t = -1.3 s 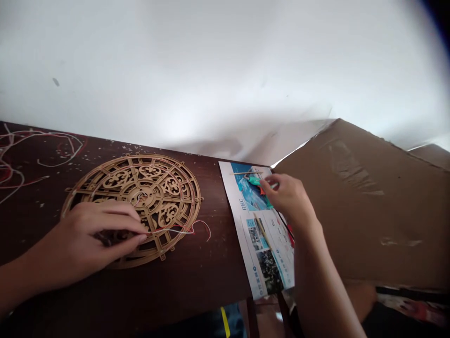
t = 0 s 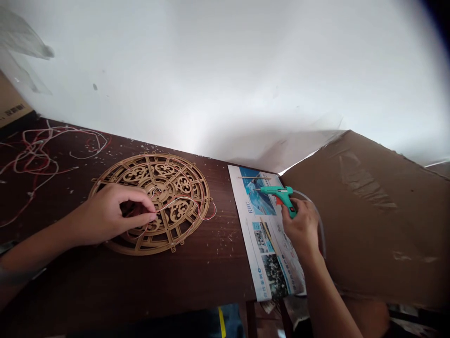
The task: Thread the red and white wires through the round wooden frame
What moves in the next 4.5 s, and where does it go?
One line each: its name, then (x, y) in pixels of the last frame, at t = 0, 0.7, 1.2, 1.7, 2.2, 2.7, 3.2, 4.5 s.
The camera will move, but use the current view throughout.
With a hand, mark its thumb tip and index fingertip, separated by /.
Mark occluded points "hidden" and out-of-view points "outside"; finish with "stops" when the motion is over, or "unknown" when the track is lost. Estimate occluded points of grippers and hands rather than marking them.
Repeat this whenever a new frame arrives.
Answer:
teal hot glue gun: (281, 195) (280, 211) (191, 226) (189, 225) (191, 224) (193, 224) (199, 222) (209, 219)
red and white wire pair: (172, 200) (173, 206) (174, 214) (172, 210) stops
left hand: (158, 213)/(155, 215) (161, 219)/(158, 221) (160, 220)/(158, 223) stops
right hand: (283, 205)/(286, 199) (290, 228)/(295, 212) (213, 238)/(225, 224) (211, 237)/(220, 223) (213, 236)/(220, 224) (214, 234)/(220, 224) (216, 234)/(222, 224) (220, 233)/(224, 220)

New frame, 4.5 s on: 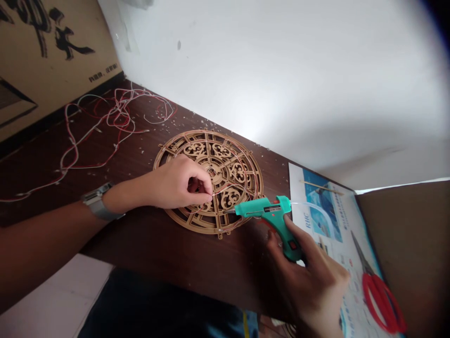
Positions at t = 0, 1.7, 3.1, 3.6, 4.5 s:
teal hot glue gun: (271, 214) hidden (335, 208) stops
red and white wire pair: (226, 189) (228, 185) (228, 209) stops
left hand: (212, 197)/(208, 201) (214, 197)/(206, 200) (217, 207)/(218, 213) stops

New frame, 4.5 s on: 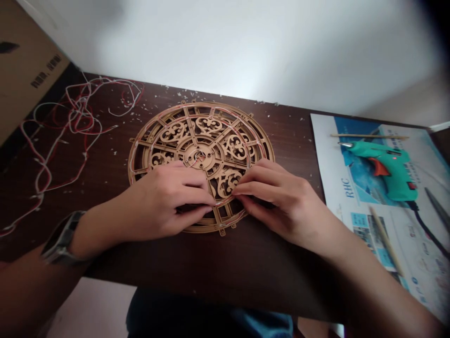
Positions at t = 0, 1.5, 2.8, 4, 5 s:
pointed bamboo stick: (387, 244) (387, 244) (387, 244) hidden (261, 195)
left hand: (211, 204)/(214, 208) (209, 209)/(206, 214) (206, 207)/(212, 209) (203, 208)/(211, 210) (204, 209)/(207, 215)

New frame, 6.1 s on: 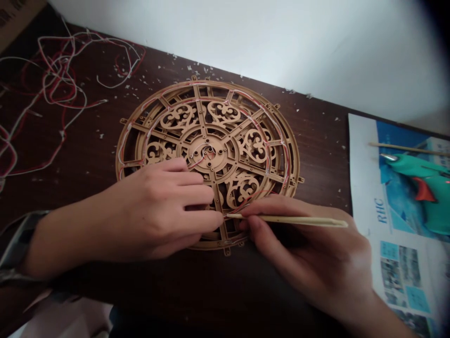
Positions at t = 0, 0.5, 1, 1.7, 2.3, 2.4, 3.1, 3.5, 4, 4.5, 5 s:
pointed bamboo stick: (287, 220) (291, 216) (286, 230) (281, 226) (283, 223) (283, 222) (286, 249) (284, 238) (288, 246) (281, 224) (281, 216)
left hand: (208, 218)/(209, 224) (210, 220)/(215, 221) (209, 216)/(214, 221) (211, 214)/(210, 223) (209, 218)/(207, 231) (209, 218)/(206, 231) (208, 222)/(210, 230) (208, 221)/(207, 231) (207, 221)/(204, 232) (207, 222)/(204, 233) (204, 221)/(209, 232)
right hand: (250, 216)/(241, 220) (253, 214)/(243, 219) (250, 220)/(239, 224) (248, 221)/(238, 224) (249, 217)/(240, 226) (249, 217)/(240, 226) (251, 223)/(241, 239) (249, 220)/(240, 233) (251, 223)/(239, 235) (248, 214)/(241, 230) (251, 210)/(246, 230)

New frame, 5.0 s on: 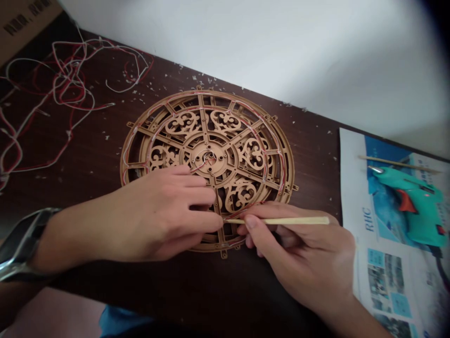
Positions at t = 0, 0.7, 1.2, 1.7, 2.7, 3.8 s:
left hand: (204, 223)/(209, 234) (206, 222)/(217, 231) (209, 219)/(207, 231) (212, 221)/(215, 228) (217, 221)/(214, 226) (213, 219)/(214, 228)

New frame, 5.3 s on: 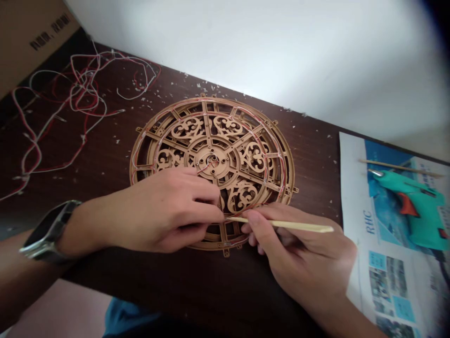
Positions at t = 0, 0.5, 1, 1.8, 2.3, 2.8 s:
pointed bamboo stick: (280, 224) (278, 225) (284, 216) (314, 218) (314, 238) (286, 282)
red and white wire pair: (234, 215) (235, 214) (235, 219) (247, 211) stops
left hand: (211, 218)/(214, 228) (210, 218)/(217, 229) (234, 226)/(225, 219) (234, 201)/(229, 206) (241, 212)/(234, 219) (224, 207)/(224, 223)
right hand: (248, 212)/(244, 230) (248, 211)/(243, 229) (252, 205)/(250, 223) (273, 205)/(267, 232) (262, 225)/(260, 224) (250, 242)/(249, 249)

